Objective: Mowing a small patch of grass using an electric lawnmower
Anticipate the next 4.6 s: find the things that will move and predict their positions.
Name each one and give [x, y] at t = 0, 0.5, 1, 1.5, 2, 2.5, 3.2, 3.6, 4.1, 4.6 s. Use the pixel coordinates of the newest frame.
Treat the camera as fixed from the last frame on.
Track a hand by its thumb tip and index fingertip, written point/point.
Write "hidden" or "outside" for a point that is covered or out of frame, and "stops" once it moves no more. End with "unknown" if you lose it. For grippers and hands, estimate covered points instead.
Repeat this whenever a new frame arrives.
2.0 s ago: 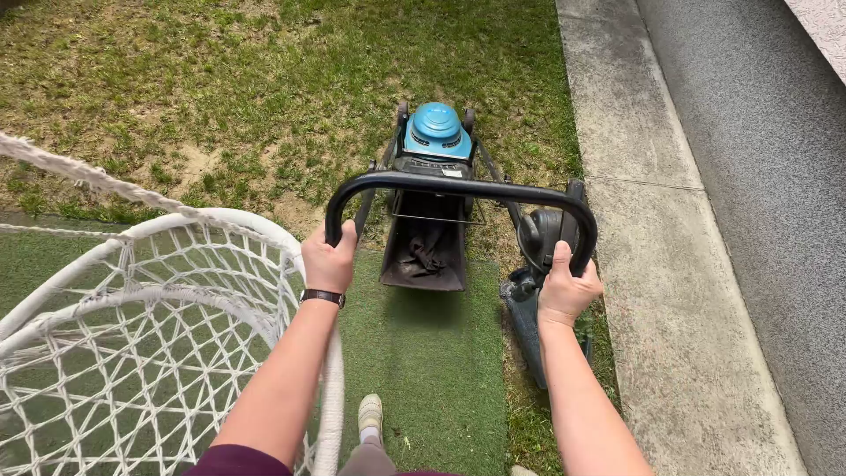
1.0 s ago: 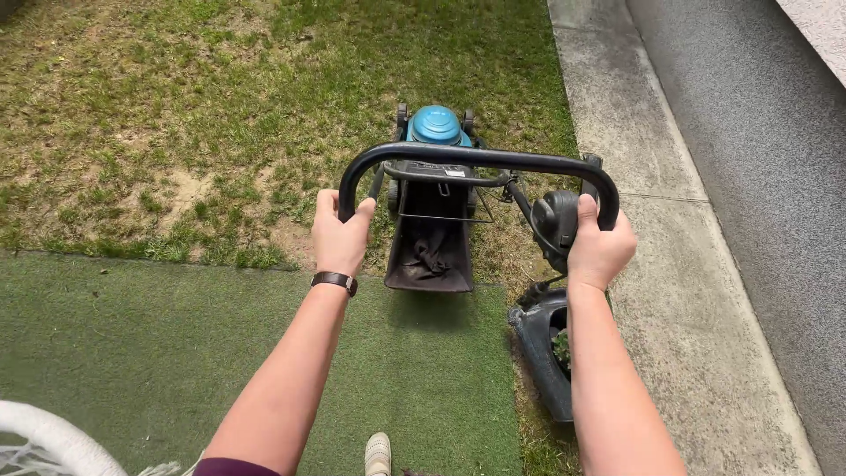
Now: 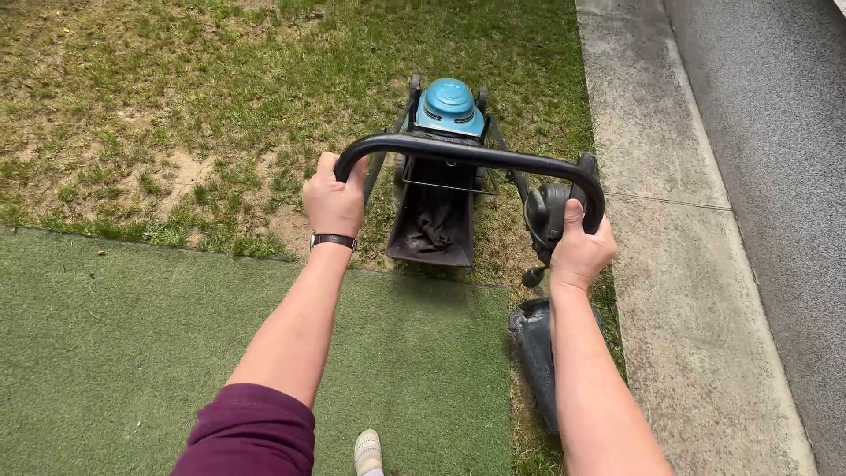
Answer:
blue and black electric lawnmower: [443, 159] [436, 87] [447, 39] [447, 3] outside outside outside outside outside outside
left hand: [363, 157]/[346, 174] [377, 104]/[365, 121] [388, 72]/[377, 86] [386, 25]/[376, 36] outside outside outside outside outside outside
right hand: [573, 194]/[578, 216] [554, 138]/[556, 159] [542, 111]/[543, 125] [530, 58]/[531, 74] [537, 8]/[539, 24] outside outside outside outside outside

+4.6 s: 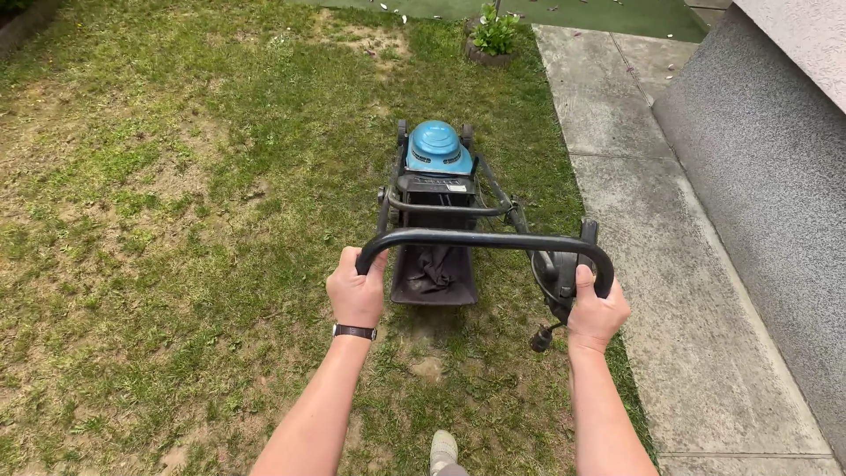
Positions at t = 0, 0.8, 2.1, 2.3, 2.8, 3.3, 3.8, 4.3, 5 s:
blue and black electric lawnmower: [436, 198] [449, 128] [451, 40] [448, 26] [451, 2] outside outside outside outside
left hand: [383, 250]/[370, 266] [383, 151]/[370, 167] [401, 63]/[392, 76] [400, 33]/[391, 49] [405, 3]/[395, 18] outside outside outside outside
right hand: [580, 262]/[587, 280] [548, 174]/[554, 188] [530, 85]/[534, 97] [524, 57]/[528, 71] [518, 32]/[522, 43] outside/[517, 6] outside outside outside

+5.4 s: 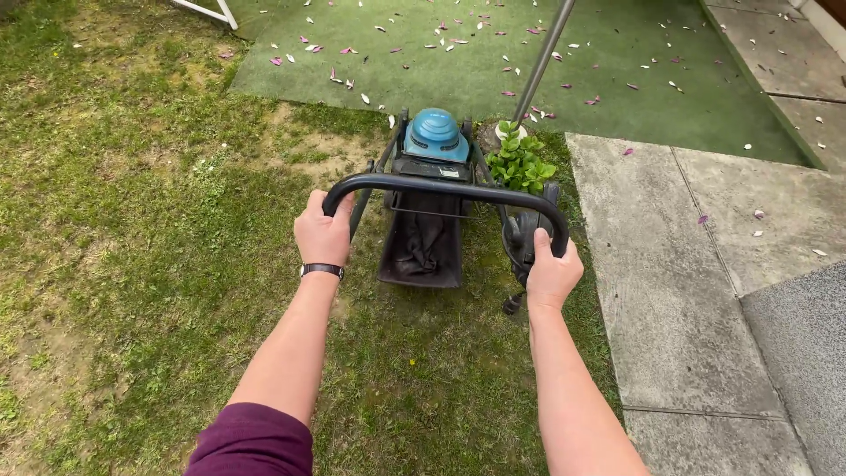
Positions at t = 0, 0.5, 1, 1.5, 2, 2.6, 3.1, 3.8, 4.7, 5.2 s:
blue and black electric lawnmower: [428, 185] [437, 168] [441, 183] [440, 210] [428, 254] [391, 406] outside outside outside outside
left hand: [351, 193]/[335, 211] [364, 134]/[363, 157] [350, 167]/[365, 193] [338, 198]/[355, 226] [321, 247]/[339, 274] [261, 398]/[294, 415] outside outside unknown
right hand: [539, 228]/[546, 239] [556, 171]/[557, 188] [579, 195]/[551, 215] [583, 228]/[552, 250] [595, 279]/[560, 299] [630, 437]/[581, 446] outside outside unknown

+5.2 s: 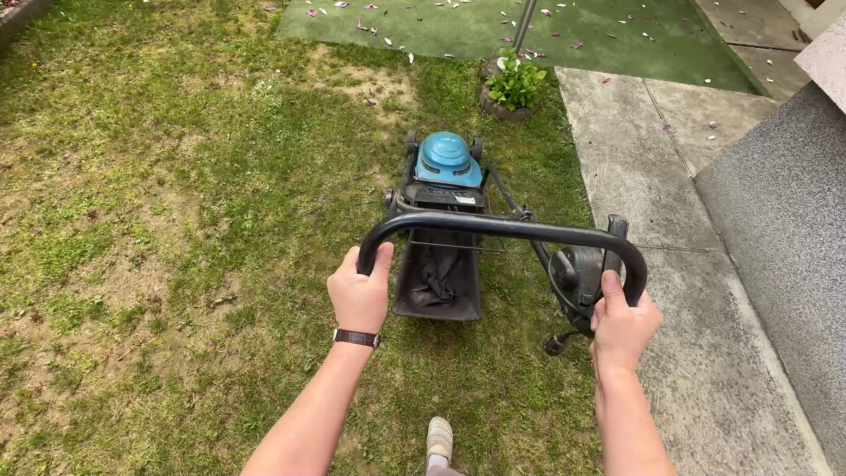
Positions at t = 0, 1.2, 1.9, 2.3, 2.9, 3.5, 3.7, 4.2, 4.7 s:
blue and black electric lawnmower: [443, 209] [459, 117] [474, 74] [474, 51] [469, 18] outside outside [460, 1] [459, 12]
left hand: [387, 248]/[380, 271] [416, 115]/[406, 136] [414, 55]/[407, 72] [417, 26]/[411, 45] outside/[422, 7] outside outside outside outside/[419, 10]
right hand: [608, 269]/[607, 299] [580, 140]/[582, 158] [559, 81]/[562, 95] [553, 52]/[556, 65] [550, 17]/[551, 28] outside/[541, 8] outside/[540, 8] outside/[533, 7] [539, 15]/[536, 24]

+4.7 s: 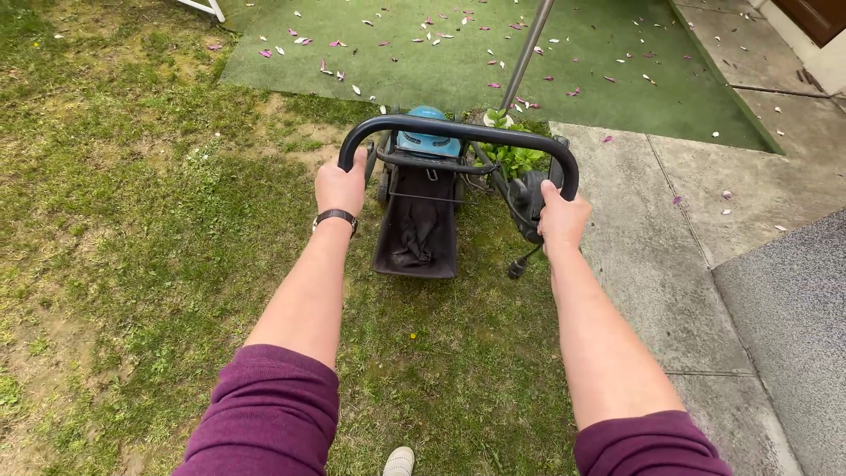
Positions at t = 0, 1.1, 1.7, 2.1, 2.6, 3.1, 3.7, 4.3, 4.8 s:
blue and black electric lawnmower: [423, 178] [439, 370] outside outside outside outside outside outside outside
left hand: [363, 150]/[358, 174] [332, 332]/[329, 356] outside outside outside outside outside unknown
right hand: [547, 185]/[543, 199] [595, 373]/[590, 392] outside outside outside outside outside outside outside

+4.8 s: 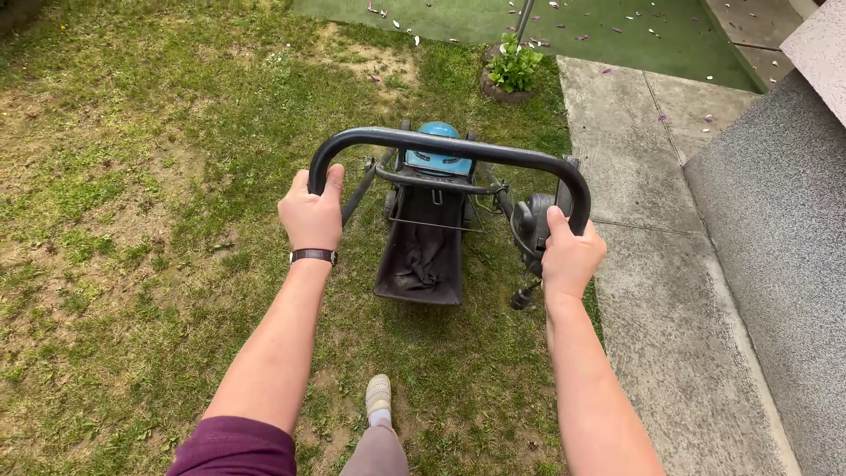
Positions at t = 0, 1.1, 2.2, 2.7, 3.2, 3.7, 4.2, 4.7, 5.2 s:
blue and black electric lawnmower: [431, 197] [430, 114] [438, 26] [454, 2] outside outside outside outside outside
left hand: [339, 164]/[329, 188] [365, 83]/[357, 105] outside/[386, 22] outside outside outside outside outside outside
right hand: [552, 209]/[552, 229] [538, 127]/[538, 141] [527, 45]/[527, 54] [520, 13]/[522, 24] outside/[524, 4] outside outside outside outside

